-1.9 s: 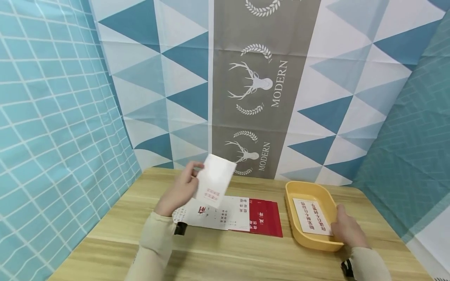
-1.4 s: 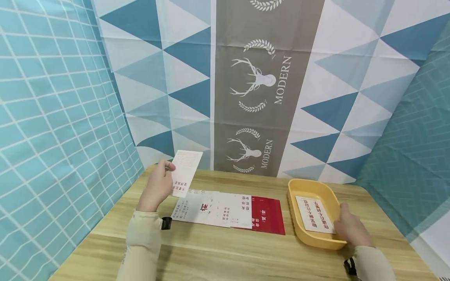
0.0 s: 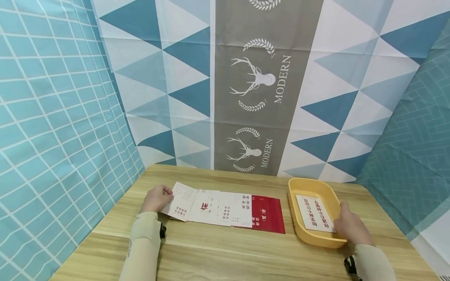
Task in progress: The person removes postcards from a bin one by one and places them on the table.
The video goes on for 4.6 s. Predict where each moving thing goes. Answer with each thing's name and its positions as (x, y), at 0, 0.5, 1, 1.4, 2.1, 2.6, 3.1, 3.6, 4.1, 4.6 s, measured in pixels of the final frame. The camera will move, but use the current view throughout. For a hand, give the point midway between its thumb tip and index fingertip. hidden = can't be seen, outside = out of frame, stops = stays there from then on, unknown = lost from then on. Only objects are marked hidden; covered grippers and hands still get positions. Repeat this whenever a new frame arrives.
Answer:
left hand: (166, 197) (162, 198) (163, 200) (164, 202) (165, 201) (166, 201) (166, 202) (166, 203) (168, 199) (243, 217)

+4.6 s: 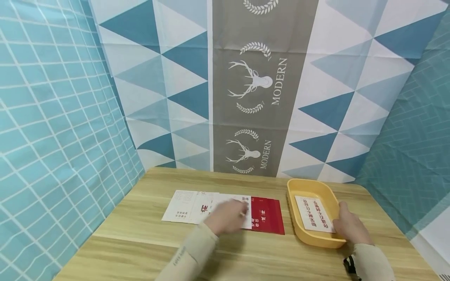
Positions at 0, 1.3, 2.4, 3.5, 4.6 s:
white postcard with two bold red text lines: (314, 215) (317, 210) (321, 199) (281, 211) (205, 160)
left hand: (242, 218) (317, 227) (317, 207) (268, 207) (184, 159)

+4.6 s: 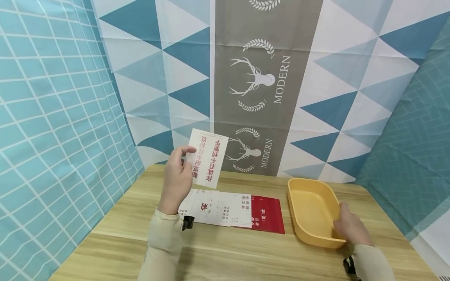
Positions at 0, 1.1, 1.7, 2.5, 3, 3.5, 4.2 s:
white postcard with two bold red text lines: (206, 158) (176, 197) (174, 200) stops
left hand: (185, 156) (158, 193) (157, 197) (155, 196) (153, 198) stops

